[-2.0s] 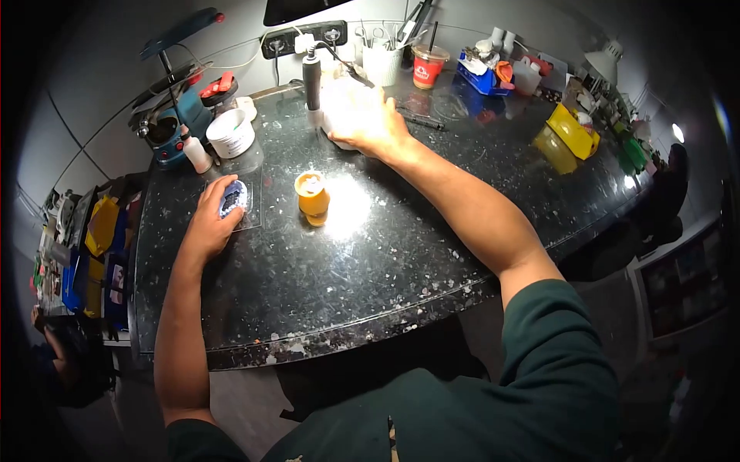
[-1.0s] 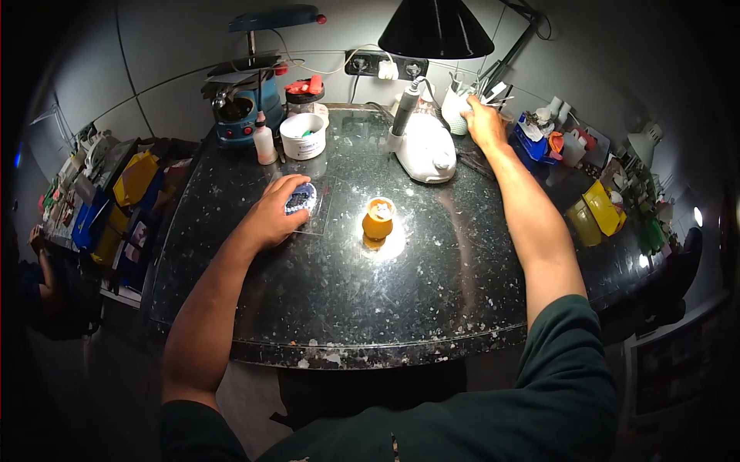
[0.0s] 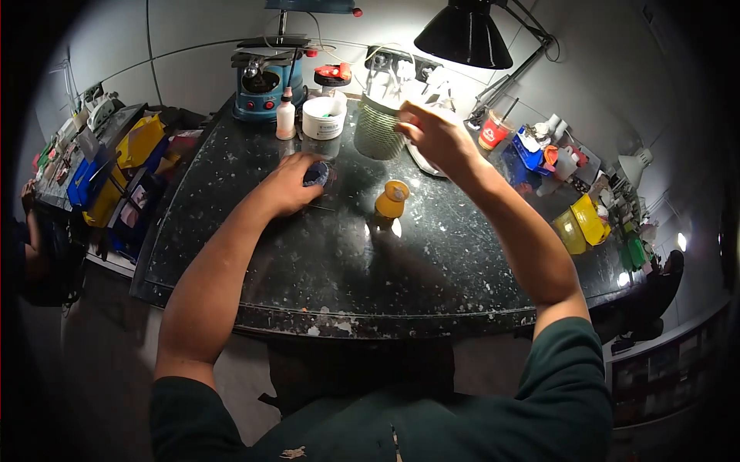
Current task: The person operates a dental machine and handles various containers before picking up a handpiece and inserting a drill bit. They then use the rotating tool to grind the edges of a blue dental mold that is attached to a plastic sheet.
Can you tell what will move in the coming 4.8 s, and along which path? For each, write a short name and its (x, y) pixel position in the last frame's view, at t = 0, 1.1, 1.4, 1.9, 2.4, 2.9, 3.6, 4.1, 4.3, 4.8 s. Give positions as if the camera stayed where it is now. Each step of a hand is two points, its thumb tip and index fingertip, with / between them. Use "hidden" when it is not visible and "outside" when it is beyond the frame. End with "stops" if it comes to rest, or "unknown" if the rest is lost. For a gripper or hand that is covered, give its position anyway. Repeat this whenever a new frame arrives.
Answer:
pale green ribbed tool cup: (380, 127) (372, 95) (363, 95) (368, 90) stops
clear glass spirit lamp: hidden hidden hidden hidden hidden hidden (505, 123) (436, 140) (395, 127) (377, 123)
translucent pale yellow cup: hidden hidden hidden hidden hidden hidden (493, 92) (412, 112) (359, 102) (332, 113)
left hand: (316, 187)/(318, 158) (321, 184)/(324, 154) (319, 185)/(323, 156) (322, 186)/(327, 157) (322, 186)/(331, 155) (324, 185)/(334, 154) (324, 183)/(330, 154) (319, 187)/(321, 157) (312, 189)/(310, 158) (317, 184)/(316, 156)
right hand: (398, 128)/(405, 117) (380, 86)/(382, 88) (365, 91)/(376, 82) (458, 102)/(463, 98) (420, 100)/(430, 94) (414, 97)/(429, 94) (492, 98)/(506, 94) (407, 120)/(434, 102) (372, 107)/(390, 92) (356, 120)/(378, 107)

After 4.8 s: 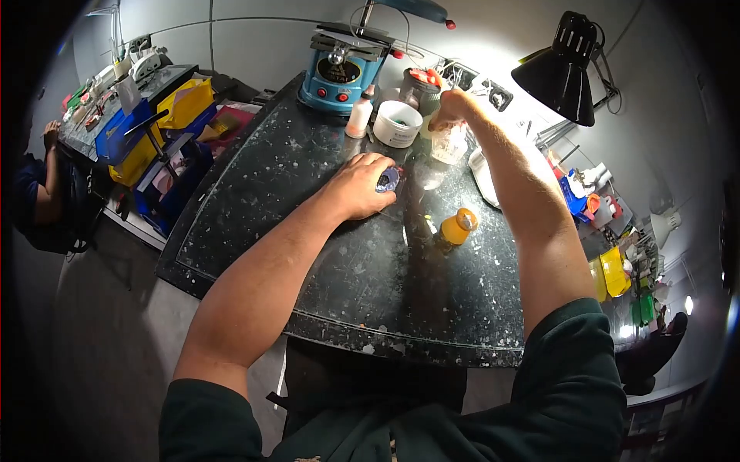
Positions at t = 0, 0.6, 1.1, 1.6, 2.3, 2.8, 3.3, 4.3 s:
white micromotor control unit: (484, 177) (484, 177) (484, 177) (484, 177) (484, 177) (484, 177) (484, 177) (500, 160)
small orange cup: (459, 226) (459, 226) (459, 226) (459, 226) (460, 220) (435, 105) (433, 103) (443, 112)
blue dental mold on clear plastic sheet: (385, 179) (385, 179) (385, 179) (390, 180) (367, 166) (368, 166) (369, 166) (363, 170)
left hand: (387, 194)/(389, 164) (395, 195)/(398, 165) (394, 194)/(397, 164) (395, 195)/(396, 164) (377, 179)/(364, 149) (374, 179)/(366, 151) (375, 179)/(366, 149) (368, 180)/(370, 155)
right hand: (427, 134)/(450, 125) (435, 135)/(448, 120) (463, 116)/(470, 111) (446, 109)/(456, 105) (457, 235)/(456, 205) (422, 106)/(439, 92) (420, 109)/(446, 84) (486, 153)/(525, 145)

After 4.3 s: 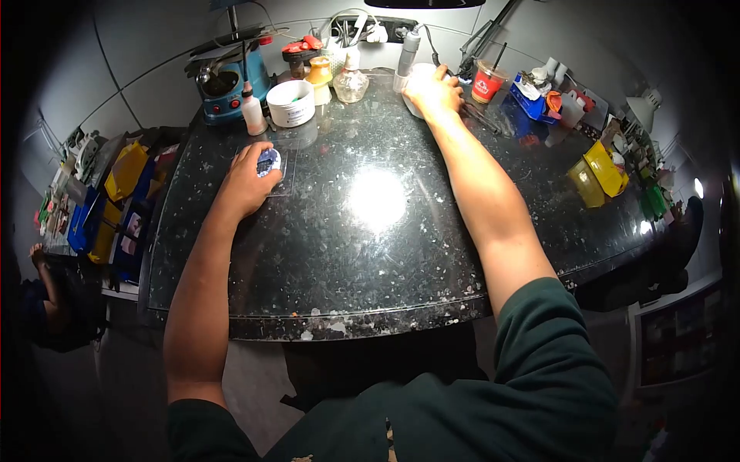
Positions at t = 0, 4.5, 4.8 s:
blue dental mold on clear plastic sheet: (267, 163) hidden (293, 166)

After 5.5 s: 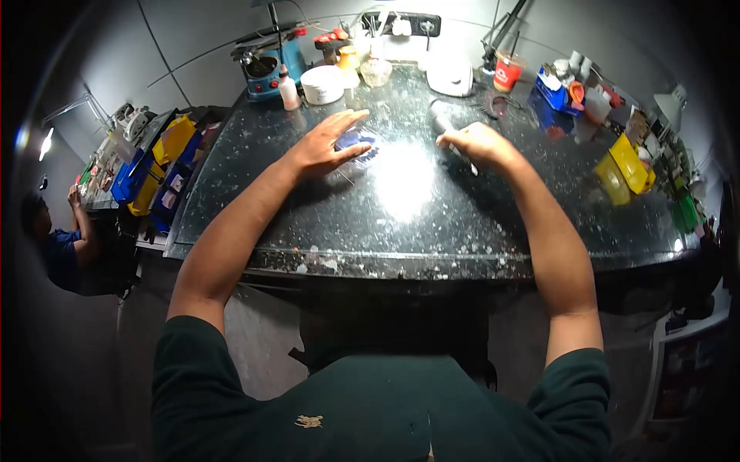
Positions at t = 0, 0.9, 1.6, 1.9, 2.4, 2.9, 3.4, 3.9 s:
dark gray corded dental handpiece: (452, 131) (431, 129) (435, 129) (438, 129) stops
blue dental mold on clear plastic sheet: (356, 146) (380, 163) stops
white plastic tub of bits: (323, 84) (360, 109) (365, 115) (367, 113) (361, 112) (341, 100) stops
small blue polishing piece: hidden (364, 117) (372, 111) (365, 124) (352, 147) (340, 171) (340, 171) hidden
left hand: (362, 145)/(363, 116) (353, 133)/(356, 123) (349, 131)/(347, 123) (350, 132)/(348, 122) (354, 135)/(354, 124) (330, 116)/(324, 103) (351, 150)/(345, 142) (362, 122)/(359, 117)
right hand: (439, 140)/(456, 155) (430, 143)/(452, 140) (376, 114)/(372, 102) (378, 106)/(376, 97) (355, 124)/(366, 116) (454, 77)/(449, 90) (472, 111)/(472, 115) (465, 121)/(465, 126)

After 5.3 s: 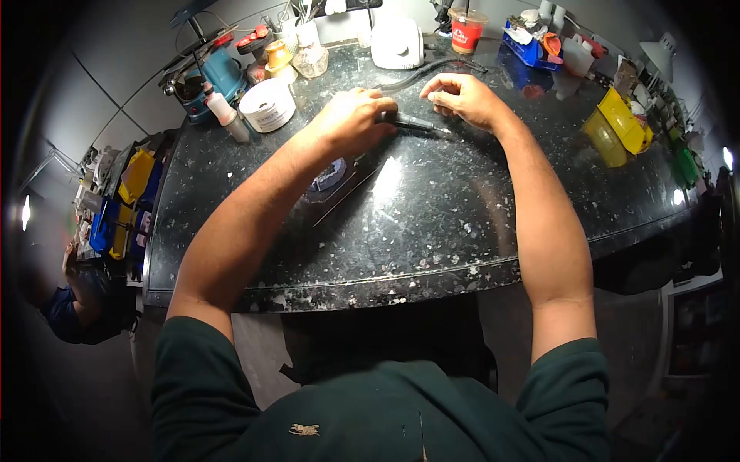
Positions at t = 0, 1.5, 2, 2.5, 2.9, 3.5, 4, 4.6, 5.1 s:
dark gray corded dental handpiece: (399, 120) (365, 136) (362, 135) (360, 135) (360, 132) (359, 123) (362, 118) (463, 87) (406, 55)
small metal drill bit with disc: hidden (412, 84) (400, 62) (397, 72) (395, 67) (379, 59) (399, 39) hidden hidden
left hand: (388, 132)/(394, 106) (410, 154)/(388, 172) (407, 150)/(390, 167) (406, 150)/(392, 168) (405, 150)/(391, 168) (409, 159)/(399, 154) (404, 163)/(386, 163) (318, 172)/(314, 140) (318, 190)/(304, 146)
right hand: (429, 100)/(424, 101) (402, 91)/(401, 87) (410, 51)/(398, 46) (401, 57)/(397, 50) (398, 60)/(399, 51) (338, 101)/(338, 117) (363, 96)/(363, 118) (444, 71)/(444, 76) (392, 52)/(403, 43)

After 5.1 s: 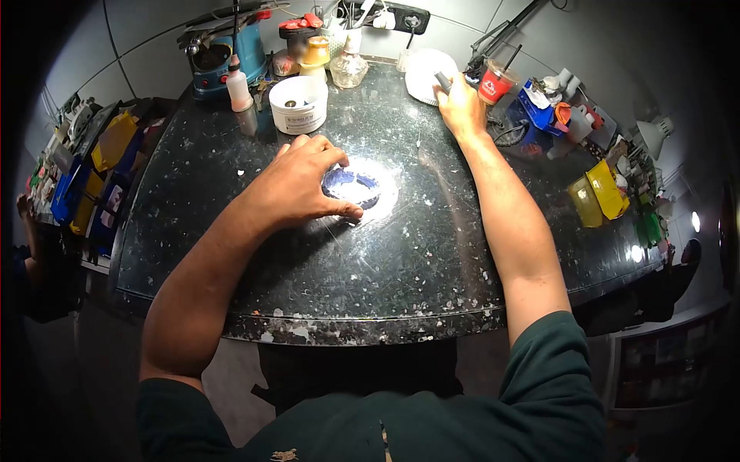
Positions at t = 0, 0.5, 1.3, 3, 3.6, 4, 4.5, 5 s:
dark gray corded dental handpiece: (454, 98) (477, 123) (470, 105) (446, 105) (446, 106) (445, 106) (446, 107) (456, 102)
small metal drill bit with disc: hidden hidden (469, 58) (419, 86) (419, 86) (419, 87) (418, 88) (437, 83)
right hand: (434, 88)/(445, 82) (464, 98)/(461, 101) (451, 78)/(451, 87) (432, 102)/(436, 78) (432, 105)/(435, 79) (432, 106)/(434, 83) (434, 105)/(434, 86) (442, 99)/(452, 80)

